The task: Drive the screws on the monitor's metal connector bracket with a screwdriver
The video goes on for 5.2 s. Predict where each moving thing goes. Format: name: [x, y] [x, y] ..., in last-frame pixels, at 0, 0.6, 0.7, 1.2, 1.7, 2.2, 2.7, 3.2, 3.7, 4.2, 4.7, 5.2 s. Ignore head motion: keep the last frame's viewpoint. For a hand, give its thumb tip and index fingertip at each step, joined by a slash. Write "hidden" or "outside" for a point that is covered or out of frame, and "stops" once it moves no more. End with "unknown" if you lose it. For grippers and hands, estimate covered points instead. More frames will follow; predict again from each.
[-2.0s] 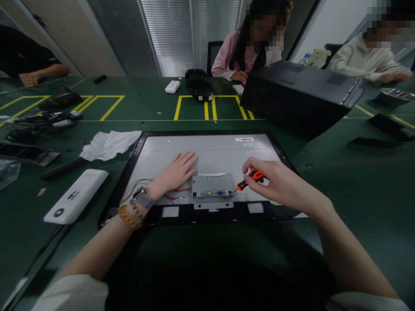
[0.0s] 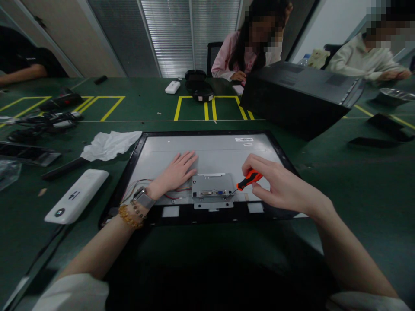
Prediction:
right hand: [253, 186]/[247, 181] [244, 178]/[241, 177] [245, 179]/[241, 176] [247, 184]/[242, 180] [252, 186]/[242, 181] [242, 183]/[242, 178] [244, 182]/[241, 177] [240, 184]/[243, 181] [248, 187]/[241, 180] [245, 183]/[243, 181] [254, 188]/[246, 185] [247, 182]/[245, 182]

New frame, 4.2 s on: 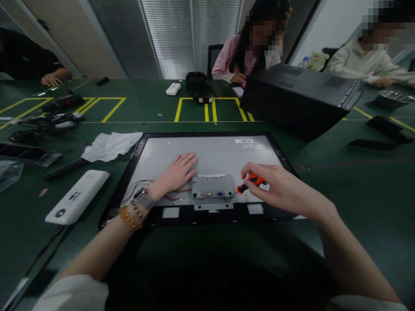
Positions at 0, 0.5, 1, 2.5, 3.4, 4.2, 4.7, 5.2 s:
right hand: [244, 184]/[243, 182] [254, 189]/[246, 186] [247, 183]/[245, 183] [248, 184]/[245, 178] [247, 184]/[243, 178] [244, 179]/[244, 177] [244, 179]/[247, 181] [251, 187]/[248, 184]

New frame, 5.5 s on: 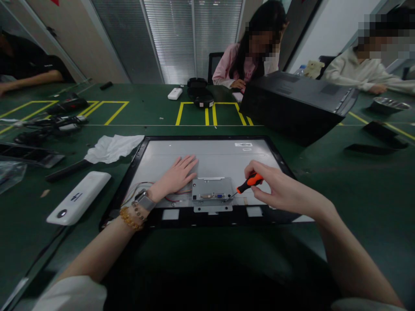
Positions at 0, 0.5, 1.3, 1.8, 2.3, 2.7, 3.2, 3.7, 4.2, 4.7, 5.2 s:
right hand: [254, 189]/[247, 183] [251, 189]/[249, 185] [245, 188]/[251, 190] [246, 184]/[247, 184] [243, 185]/[246, 184] [245, 185]/[243, 179] [245, 181]/[246, 182] [243, 186]/[245, 183] [247, 189]/[244, 181] [245, 183]/[245, 180] [253, 191]/[246, 184]

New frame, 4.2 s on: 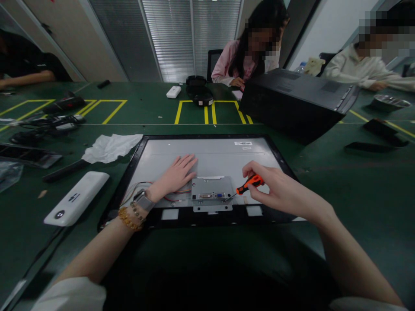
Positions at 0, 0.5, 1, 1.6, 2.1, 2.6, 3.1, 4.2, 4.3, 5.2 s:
right hand: [247, 189]/[244, 181] [245, 183]/[245, 179] [253, 191]/[246, 184] [253, 188]/[249, 186] [244, 184]/[246, 185] [248, 185]/[244, 185] [243, 182]/[245, 186] [244, 188]/[238, 175] [242, 187]/[238, 178] [254, 194]/[247, 187]

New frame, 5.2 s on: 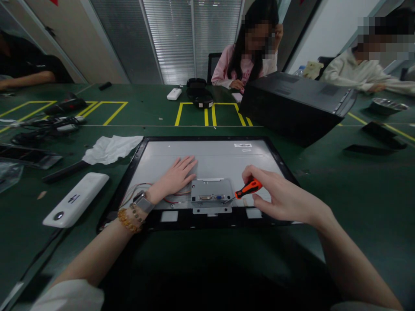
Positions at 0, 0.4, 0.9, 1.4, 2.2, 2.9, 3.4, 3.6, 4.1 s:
right hand: [254, 196]/[246, 189] [251, 194]/[245, 187] [251, 195]/[244, 187] [250, 191]/[249, 187] [253, 193]/[249, 186] [253, 190]/[250, 187] [241, 185]/[247, 184] stops

